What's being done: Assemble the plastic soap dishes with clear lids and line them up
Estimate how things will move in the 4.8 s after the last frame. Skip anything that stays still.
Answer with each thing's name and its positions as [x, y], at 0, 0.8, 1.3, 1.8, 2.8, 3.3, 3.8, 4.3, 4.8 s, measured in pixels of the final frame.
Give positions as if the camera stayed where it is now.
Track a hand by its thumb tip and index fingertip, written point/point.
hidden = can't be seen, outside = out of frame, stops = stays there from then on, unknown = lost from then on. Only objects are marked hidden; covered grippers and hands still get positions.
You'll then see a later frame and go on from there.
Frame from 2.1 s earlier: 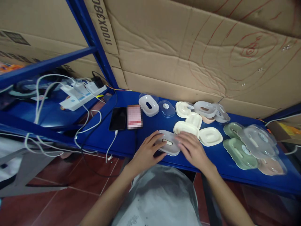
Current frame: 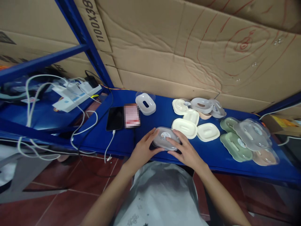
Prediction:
gray slotted soap tray: [166, 140] [246, 108] [235, 112] stops
clear plastic lid: [166, 137] [246, 105] [235, 110] stops
gray slotted soap tray: [146, 104] [146, 104] [146, 104] [146, 104] [173, 122] [173, 124] [171, 124] stops
cream soap dish base: [184, 128] [184, 128] [184, 128] [184, 128] [179, 133] [175, 130] [172, 128] hidden hidden
clear plastic lid: hidden hidden hidden hidden [147, 97] [147, 97] [147, 97] [156, 105] [170, 121]
left hand: [162, 149]/[159, 130] [161, 145]/[161, 132] [160, 143]/[161, 138] [160, 143]/[162, 138] [179, 130]/[178, 124] [166, 131]/[169, 126] [167, 125]/[167, 123] [153, 111]/[157, 103] [170, 122]/[171, 117]
right hand: [170, 152]/[166, 139] [241, 116]/[252, 103] [234, 106]/[242, 110] [220, 110]/[220, 107] [179, 130]/[177, 122] [176, 137]/[174, 127] [176, 135]/[171, 128] [175, 134]/[170, 127] [176, 132]/[176, 117]

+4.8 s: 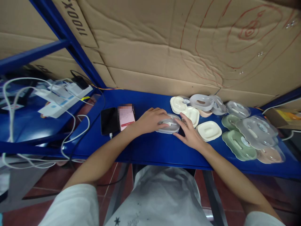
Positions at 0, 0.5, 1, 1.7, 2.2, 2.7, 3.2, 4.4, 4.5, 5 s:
gray slotted soap tray: [167, 126] [169, 124] [169, 123] [170, 118] [153, 103] [151, 101] stops
clear plastic lid: [168, 122] [169, 121] [170, 119] [170, 116] [153, 100] [151, 99] stops
gray slotted soap tray: [201, 102] [201, 102] [201, 102] [201, 102] [201, 102] [200, 101] [187, 116] [169, 122] [169, 123] [166, 123]
cream soap dish base: [191, 116] [191, 116] [191, 116] [191, 116] [185, 119] [172, 125] [165, 122] hidden hidden hidden
clear plastic lid: [186, 102] [186, 102] [186, 102] [186, 102] [186, 102] [186, 102] [186, 102] [186, 102] [186, 102] [183, 109]
left hand: [168, 123]/[170, 117] [162, 130]/[164, 123] [163, 129]/[164, 125] [163, 123]/[165, 118] [158, 115]/[163, 108] [168, 132]/[169, 130] [164, 130]/[168, 115] [164, 131]/[167, 127] [164, 132]/[164, 128] [162, 130]/[160, 126]
right hand: [175, 133]/[175, 118] [177, 132]/[173, 121] [178, 131]/[173, 121] [178, 129]/[174, 118] [180, 128]/[177, 123] [199, 113]/[197, 105] [195, 118]/[191, 117] [176, 129]/[169, 127] [178, 122]/[170, 117] [178, 115]/[186, 106]

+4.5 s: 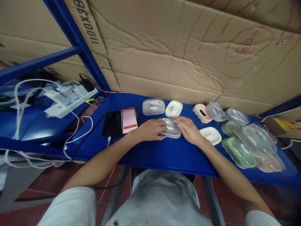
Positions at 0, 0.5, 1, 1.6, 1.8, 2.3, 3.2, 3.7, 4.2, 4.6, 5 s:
gray slotted soap tray: [170, 127] [168, 128] [168, 126] [167, 126] [167, 125] [167, 125] [169, 124] [164, 119] [161, 112] stops
clear plastic lid: [174, 109] [184, 115] [183, 111] [168, 123] [168, 122] [168, 122] [170, 120] [165, 115] [161, 109] stops
cream soap dish base: [211, 136] [211, 136] [211, 136] [211, 136] [211, 136] [211, 136] [211, 136] [205, 138] [190, 128] [177, 130] [171, 131]
cream soap dish base: [174, 109] [174, 109] [174, 109] [174, 109] [174, 109] [174, 109] [174, 109] [174, 109] [174, 109] [186, 114] [187, 122]
left hand: [164, 136]/[165, 132] [163, 134]/[160, 130] [163, 133]/[166, 124] [161, 129]/[164, 120] [161, 129]/[162, 121] [161, 128]/[161, 121] [163, 127]/[167, 119] [159, 123]/[162, 115] [166, 128]/[172, 122] [167, 139]/[167, 135] [164, 137]/[162, 134]
right hand: [179, 127]/[171, 122] [179, 120]/[187, 111] [186, 119]/[187, 112] [174, 134]/[171, 121] [173, 134]/[169, 122] [174, 133]/[168, 121] [172, 133]/[169, 121] [195, 121]/[197, 124] [184, 131]/[175, 128] [186, 122]/[185, 120] [195, 118]/[195, 117]

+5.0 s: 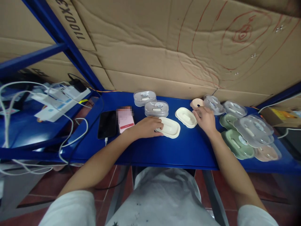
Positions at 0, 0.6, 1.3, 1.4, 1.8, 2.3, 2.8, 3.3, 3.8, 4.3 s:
peach slotted soap tray: [198, 105] [180, 112] [170, 125] [170, 126] [171, 126] [170, 126] [168, 122] [168, 123] [167, 122] [167, 117]
cream soap dish base: [168, 127] [171, 128] [171, 133] [171, 133] [173, 134] hidden hidden hidden hidden hidden
clear plastic lid: [212, 105] [212, 105] [212, 105] [212, 105] [212, 105] [194, 107] [195, 107] [169, 119] [167, 119] [167, 114]
gray slotted soap tray: [215, 106] [215, 106] [215, 106] [215, 106] [215, 106] [215, 106] [210, 108] [203, 115] stops
left hand: [162, 134]/[160, 131] [163, 133]/[165, 127] [164, 134]/[164, 128] [164, 134]/[164, 128] [164, 133]/[163, 131] [163, 132]/[162, 130] [162, 128]/[161, 127] [164, 129]/[168, 116] [163, 128]/[165, 120] [160, 122]/[162, 115]
right hand: [194, 113]/[194, 112] [185, 120]/[183, 116] [174, 136]/[171, 133] [173, 137]/[170, 134] [189, 119]/[182, 113] [194, 114]/[195, 106] [195, 113]/[196, 106] [178, 126]/[173, 116] [174, 130]/[168, 119] [185, 121]/[183, 116]

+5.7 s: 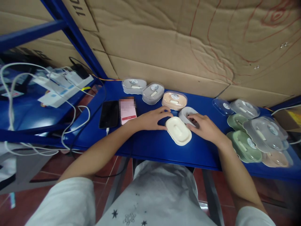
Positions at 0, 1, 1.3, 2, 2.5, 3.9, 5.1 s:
gray slotted soap tray: [153, 94] [153, 94] [153, 94] [153, 94] [153, 94] [153, 94] [159, 96]
clear plastic lid: [174, 98] [174, 98] [174, 98] [174, 98] [174, 98] [174, 98] [182, 103]
gray slotted soap tray: [190, 117] [179, 121] [182, 118] [177, 117] [177, 117] [176, 120] [178, 128]
clear plastic lid: [223, 107] [223, 107] [223, 107] [223, 107] [223, 107] [176, 117] [180, 125]
left hand: [167, 128]/[172, 119] [168, 130]/[175, 121] [169, 126]/[175, 119] [169, 123]/[171, 120] [167, 124]/[169, 122] [169, 126]/[177, 110] [158, 100]/[156, 94]
right hand: [188, 124]/[186, 119] [177, 132]/[172, 125] [179, 129]/[173, 120] [180, 127]/[176, 118] [191, 114]/[188, 108] [181, 126]/[177, 112] [181, 109]/[180, 96]

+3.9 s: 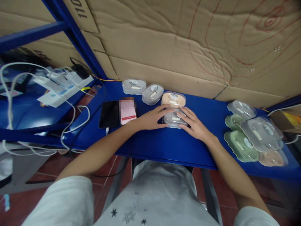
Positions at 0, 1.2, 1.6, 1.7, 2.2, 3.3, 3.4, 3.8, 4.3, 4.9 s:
gray slotted soap tray: [134, 87] [134, 87] [134, 87] [134, 87] [134, 87] [134, 87] [134, 87] [136, 89] [144, 91] [154, 87]
clear plastic lid: [134, 85] [134, 85] [134, 85] [134, 85] [134, 85] [134, 85] [134, 85] [136, 85] [144, 88] [154, 83]
gray slotted soap tray: [153, 95] [158, 97] [162, 97] [163, 97] [160, 98] [168, 102] stops
clear plastic lid: [153, 92] [158, 93] [162, 94] [161, 90] [159, 89] stops
peach slotted soap tray: [174, 100] [174, 100] [174, 100] [181, 107] [179, 106] [199, 92] [197, 93] [194, 96] [212, 97] [212, 97]
clear plastic lid: [174, 98] [180, 103] [195, 98] [200, 99] [200, 99] [200, 99] [200, 99] hidden hidden hidden
gray slotted soap tray: [175, 120] [177, 127] stops
clear plastic lid: [175, 117] [179, 125] stops
left hand: [168, 126]/[176, 110] [157, 101]/[155, 94] [159, 98]/[160, 92] [162, 103]/[163, 98] [160, 103]/[161, 101] [163, 102]/[166, 100] [161, 101]/[165, 98] [141, 97]/[144, 82] [146, 97]/[141, 86] [154, 94]/[149, 80]
right hand: [180, 126]/[176, 112] [180, 110]/[178, 97] [189, 104]/[187, 97] [187, 109]/[183, 104] [183, 112]/[176, 107] [197, 98]/[191, 94] [196, 98]/[190, 95] [188, 102]/[181, 100] [184, 103]/[178, 102] [180, 100]/[178, 85]

